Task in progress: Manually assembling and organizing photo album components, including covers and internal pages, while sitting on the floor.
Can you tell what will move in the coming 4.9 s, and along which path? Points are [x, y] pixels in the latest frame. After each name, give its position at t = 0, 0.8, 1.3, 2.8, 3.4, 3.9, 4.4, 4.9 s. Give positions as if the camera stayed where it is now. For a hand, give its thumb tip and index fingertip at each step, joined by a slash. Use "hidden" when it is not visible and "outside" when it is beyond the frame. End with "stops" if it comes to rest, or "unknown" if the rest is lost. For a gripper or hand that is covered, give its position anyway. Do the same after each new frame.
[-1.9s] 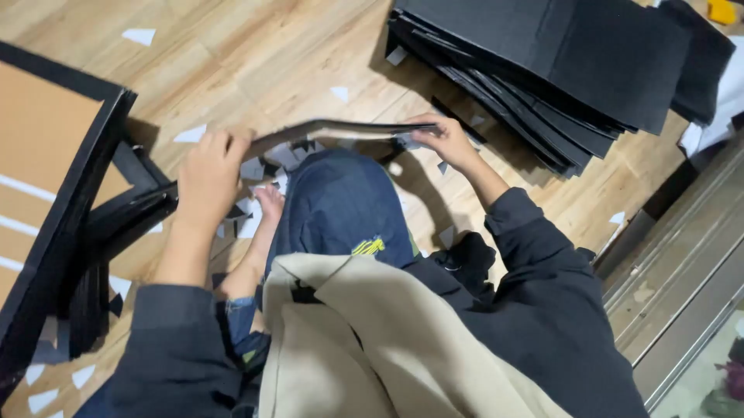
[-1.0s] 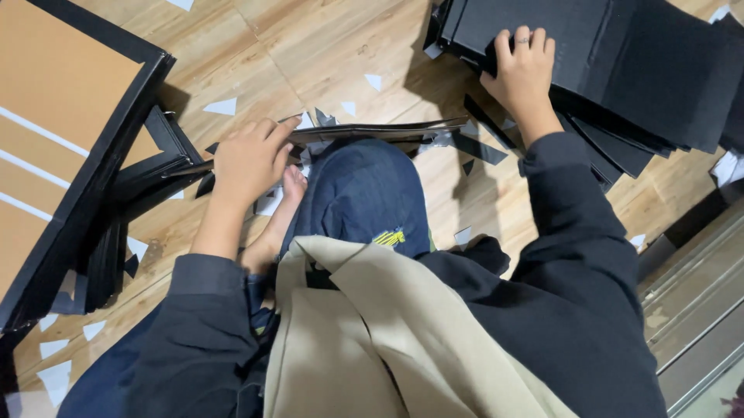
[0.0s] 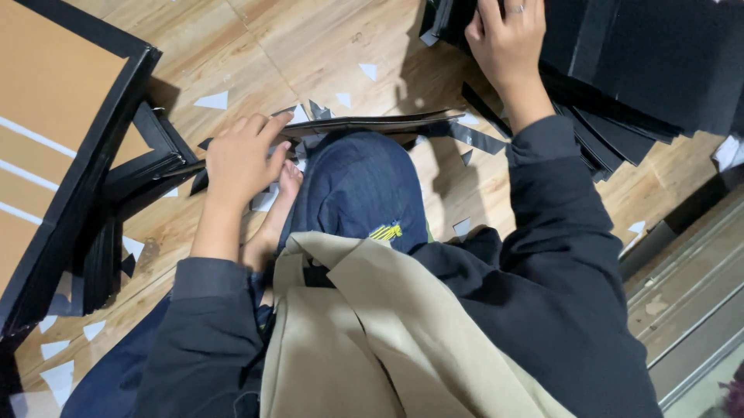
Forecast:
stack of black and tan album covers: [331, 128] [320, 140] [291, 140] [294, 123] [315, 122] [321, 119] [319, 127] [279, 153]
bunch of black album covers: [605, 48] [599, 46] [329, 100] hidden hidden hidden hidden hidden
bunch of black album covers: hidden hidden [508, 46] [508, 46] [508, 46] [586, 43] outside [383, 90]
left hand: [285, 145]/[289, 119] [283, 152]/[285, 127] [301, 153]/[263, 128] [258, 153]/[237, 114] [262, 154]/[241, 116] [261, 154]/[238, 118] [263, 160]/[237, 114] [274, 167]/[208, 129]

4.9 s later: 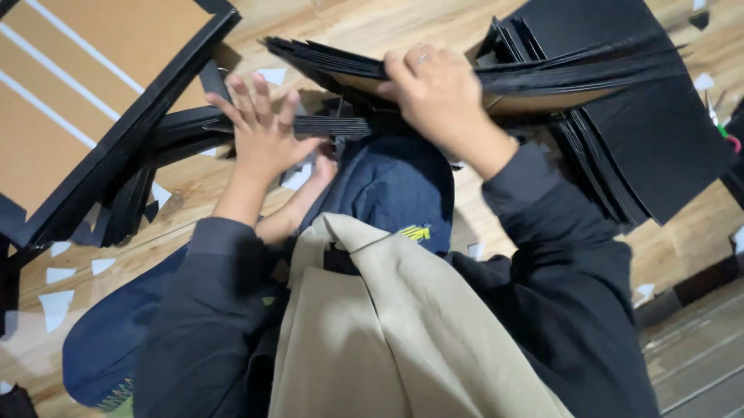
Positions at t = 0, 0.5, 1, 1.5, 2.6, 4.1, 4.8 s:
stack of black and tan album covers: [343, 125] [360, 122] [360, 122] [359, 122] [401, 112] [366, 105] [366, 107]
bunch of black album covers: [477, 79] [384, 91] [375, 97] [381, 78] hidden hidden hidden
left hand: [332, 139]/[289, 85] [329, 135]/[318, 56] [328, 130]/[295, 89] [328, 133]/[301, 107] [352, 143]/[366, 76] [332, 141]/[306, 58] [333, 132]/[310, 70]
right hand: [380, 80]/[398, 61] [385, 87]/[395, 58] [380, 109]/[385, 88] [379, 96]/[381, 61] [524, 140]/[589, 75] [480, 138]/[535, 73] [497, 143]/[500, 128]

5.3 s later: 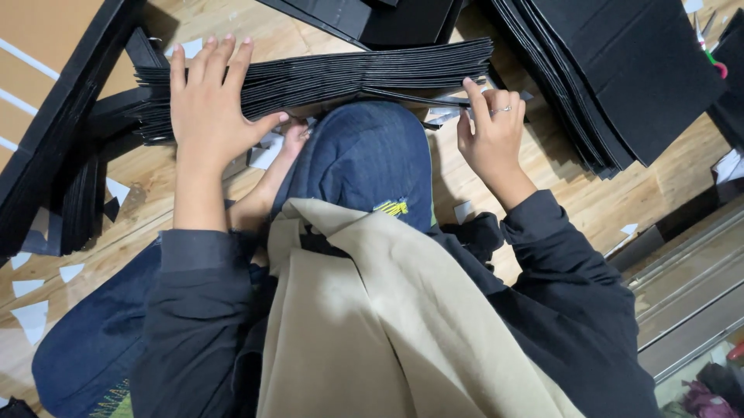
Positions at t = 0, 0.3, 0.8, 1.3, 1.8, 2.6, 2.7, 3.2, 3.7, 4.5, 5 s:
right hand: [470, 107]/[468, 81] [471, 106]/[467, 84] [471, 107]/[469, 92] [475, 106]/[465, 87] [474, 104]/[465, 75] [465, 101]/[460, 70] [467, 103]/[461, 72] [466, 105]/[463, 62] [469, 101]/[460, 65] stops

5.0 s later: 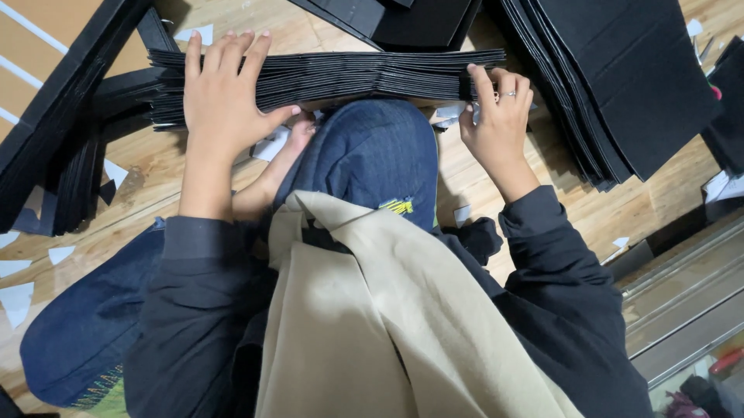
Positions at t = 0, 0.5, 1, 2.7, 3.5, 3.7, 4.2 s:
stack of black and tan album covers: [331, 78] [329, 77] [330, 78] [316, 82] [317, 69] [323, 75] [322, 81]
black album cover sheet: [401, 3] [401, 3] [401, 3] hidden outside [370, 10] [356, 16]
left hand: [297, 107]/[265, 34] [297, 107]/[265, 34] [299, 107]/[265, 35] [300, 110]/[263, 42] [293, 96]/[253, 49] [298, 104]/[262, 18] [309, 100]/[258, 26]

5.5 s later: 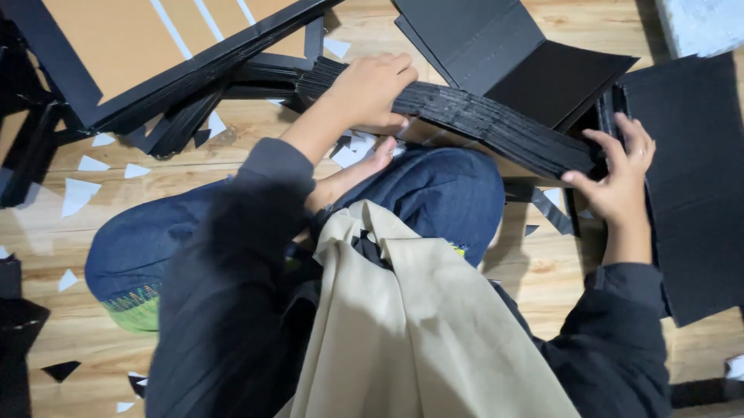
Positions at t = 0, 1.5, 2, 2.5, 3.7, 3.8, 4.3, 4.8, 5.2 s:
stack of black and tan album covers: [453, 116] [454, 127] [244, 105] outside [212, 29] stops
creased black album covers: [517, 64] [517, 64] [517, 64] [517, 64] [517, 64] [517, 64] [517, 64] [543, 75] [505, 101]
left hand: [406, 125]/[410, 82] [348, 122]/[329, 73] [124, 26]/[59, 94] outside unknown
right hand: [567, 176]/[592, 137] [539, 192]/[568, 171] unknown

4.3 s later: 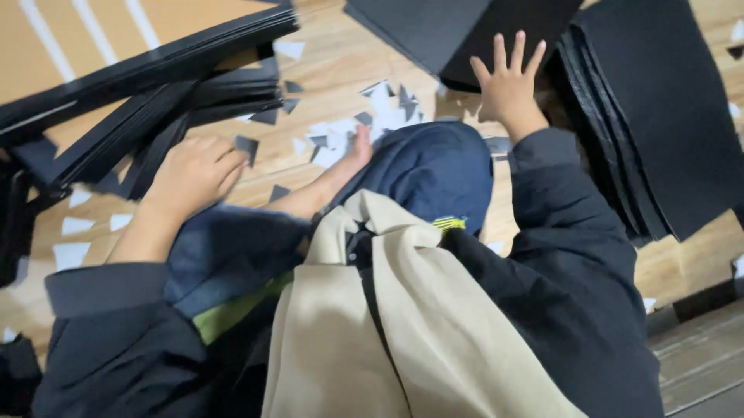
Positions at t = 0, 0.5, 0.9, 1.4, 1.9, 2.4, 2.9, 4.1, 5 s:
creased black album covers: [477, 29] [503, 29] [466, 64] [371, 103] [354, 125] [351, 121] [349, 123] [359, 119] [374, 116]
left hand: [246, 160]/[237, 165] [366, 103]/[369, 43] [389, 48]/[391, 45] [346, 129]/[338, 91] [215, 140]/[225, 129] [195, 134]/[185, 109] [213, 104]/[218, 98] [157, 54]/[138, 32] [348, 125]/[343, 101]
right hand: [480, 101]/[470, 57] [535, 52]/[523, 59] [585, 85]/[603, 83] [421, 104]/[411, 77] [333, 136]/[325, 121] [331, 131]/[332, 120] [329, 132]/[333, 122] [337, 131]/[339, 121] [676, 185]/[708, 199]

